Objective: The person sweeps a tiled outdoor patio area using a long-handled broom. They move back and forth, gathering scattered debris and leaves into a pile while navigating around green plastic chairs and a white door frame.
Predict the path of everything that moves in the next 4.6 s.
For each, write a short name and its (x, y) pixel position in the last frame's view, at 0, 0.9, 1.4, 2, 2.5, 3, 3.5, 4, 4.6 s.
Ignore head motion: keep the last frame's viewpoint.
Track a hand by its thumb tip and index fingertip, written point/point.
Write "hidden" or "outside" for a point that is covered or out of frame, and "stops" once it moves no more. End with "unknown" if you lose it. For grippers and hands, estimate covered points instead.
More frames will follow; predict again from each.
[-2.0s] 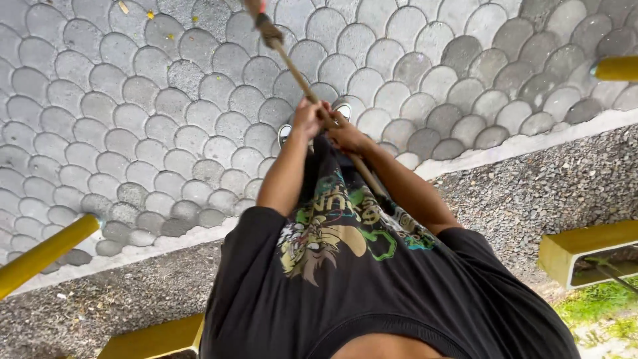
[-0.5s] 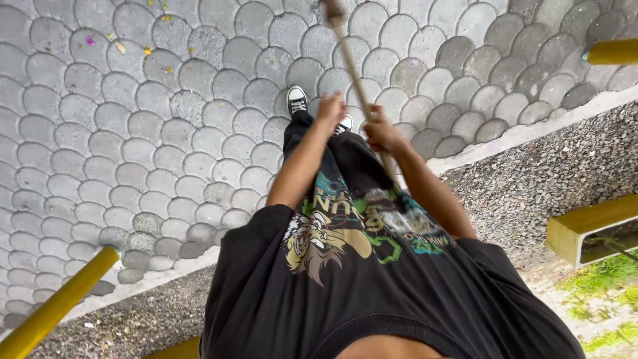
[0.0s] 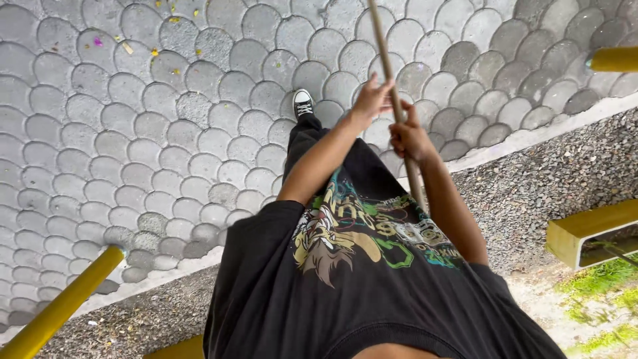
long-handled wooden broom: (395, 98) (376, 70) (333, 61) (371, 61) (437, 62) (475, 43) (312, 38) (324, 29) outside
left hand: (391, 78)/(372, 70) (386, 65)/(387, 62) (346, 66)/(340, 58) (382, 69)/(375, 61) (418, 58)/(407, 60) (436, 36)/(425, 36) (322, 37)/(315, 38) (306, 25)/(309, 34) outside
right hand: (389, 125)/(395, 100) (368, 99)/(378, 76) (339, 102)/(343, 79) (387, 105)/(390, 85) (439, 95)/(445, 76) (468, 58)/(476, 37) (349, 80)/(343, 57) (337, 58)/(335, 34) (369, 4)/outside

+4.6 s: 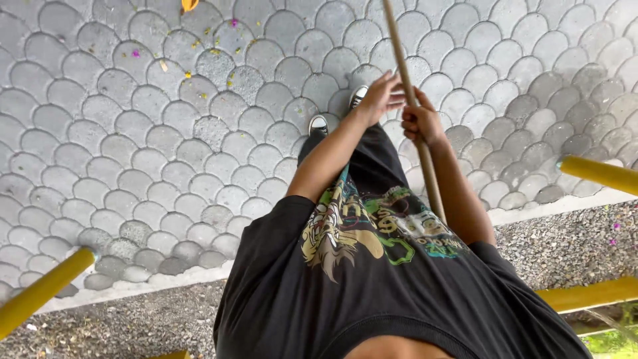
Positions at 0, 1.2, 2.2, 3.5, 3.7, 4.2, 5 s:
long-handled wooden broom: (410, 94) (406, 17) outside outside outside outside outside
left hand: (397, 72)/(390, 70) (410, 34)/(407, 34) outside outside outside outside outside
right hand: (406, 106)/(412, 84) (431, 62)/(429, 42) (393, 13)/outside outside outside outside outside

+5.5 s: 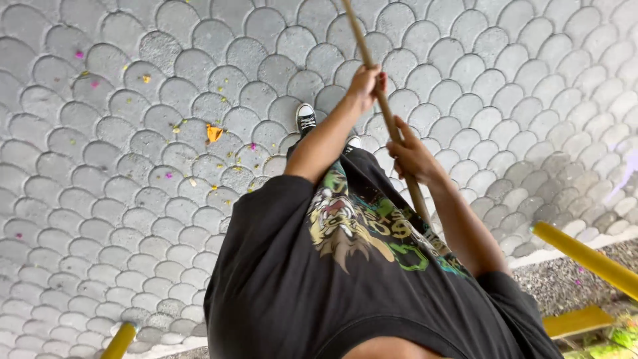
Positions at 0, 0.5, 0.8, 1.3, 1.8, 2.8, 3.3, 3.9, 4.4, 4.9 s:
long-handled wooden broom: (376, 82) (343, 76) (370, 88) (351, 113) (327, 112) (368, 39) (339, 6) outside outside outside
left hand: (377, 67)/(375, 66) (350, 72)/(349, 72) (377, 90)/(377, 89) (354, 101)/(353, 100) (337, 113)/(335, 114) (376, 43)/(374, 40) (344, 17)/(345, 17) outside outside outside
right hand: (385, 143)/(390, 116) (364, 144)/(370, 114) (380, 160)/(387, 128) (370, 175)/(374, 145) (359, 174)/(359, 147) (379, 99)/(386, 67) (375, 65)/(372, 34) (377, 28)/outside outside outside

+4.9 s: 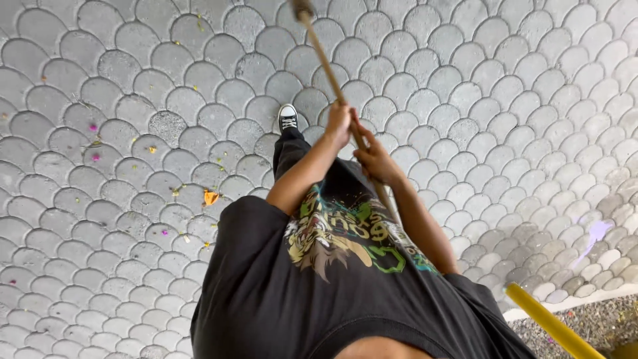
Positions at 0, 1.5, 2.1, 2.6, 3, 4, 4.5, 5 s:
long-handled wooden broom: (339, 95) (348, 91) (341, 64) (286, 66) (299, 58) (415, 36) (350, 24) (327, 15)
left hand: (348, 103)/(347, 100) (348, 86)/(352, 87) (345, 67)/(346, 63) (301, 71)/(300, 66) (318, 66)/(316, 65) (419, 41)/(404, 35) (357, 36)/(353, 38) (347, 32)/(345, 36)
right hand: (356, 152)/(356, 125) (366, 146)/(366, 124) (348, 120)/(352, 92) (309, 124)/(307, 92) (311, 114)/(312, 78) (422, 86)/(432, 59) (380, 83)/(381, 48) (357, 56)/(346, 13)

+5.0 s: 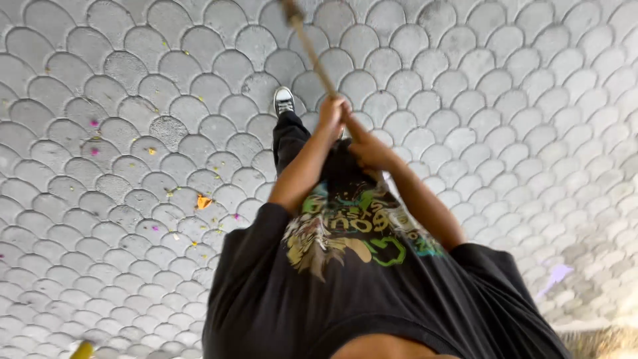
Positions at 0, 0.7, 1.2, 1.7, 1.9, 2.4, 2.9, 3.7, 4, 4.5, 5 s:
long-handled wooden broom: (332, 94) (303, 61) (331, 50) (303, 51) (369, 42) (313, 17) outside outside outside outside outside
left hand: (351, 100)/(349, 103) (330, 72)/(329, 72) (344, 55)/(342, 55) (325, 63)/(321, 62) (381, 49)/(380, 47) (329, 28)/(323, 29) outside/(364, 5) outside outside outside outside
right hand: (352, 151)/(347, 110) (312, 124)/(314, 85) (325, 109)/(334, 76) (311, 121)/(317, 87) (362, 100)/(375, 69) (340, 79)/(342, 42) (414, 31)/outside outside (295, 1)/outside outside outside

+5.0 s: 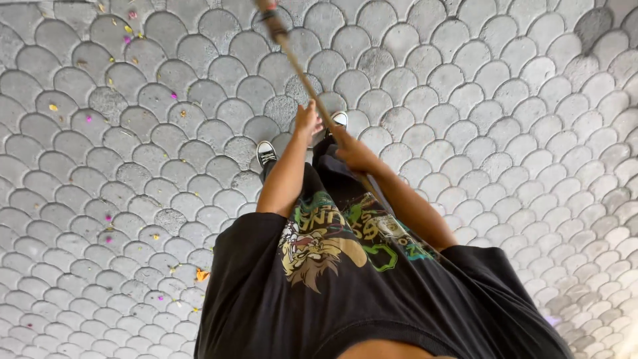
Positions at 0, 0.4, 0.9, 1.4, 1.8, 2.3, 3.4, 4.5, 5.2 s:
long-handled wooden broom: (315, 101) (372, 85) (331, 93) (347, 71) (316, 60) (281, 74) (272, 91) outside outside
left hand: (313, 100)/(303, 105) (374, 72)/(376, 71) (340, 93)/(339, 97) (327, 60)/(321, 68) (330, 62)/(331, 63) (300, 78)/(301, 77) (302, 95)/(298, 94) (325, 4)/(337, 8) outside
right hand: (335, 154)/(335, 125) (383, 141)/(387, 109) (362, 158)/(360, 124) (349, 106)/(356, 75) (323, 131)/(330, 99) (299, 145)/(298, 108) (293, 146)/(287, 113) (362, 49)/(358, 17) (386, 8)/outside

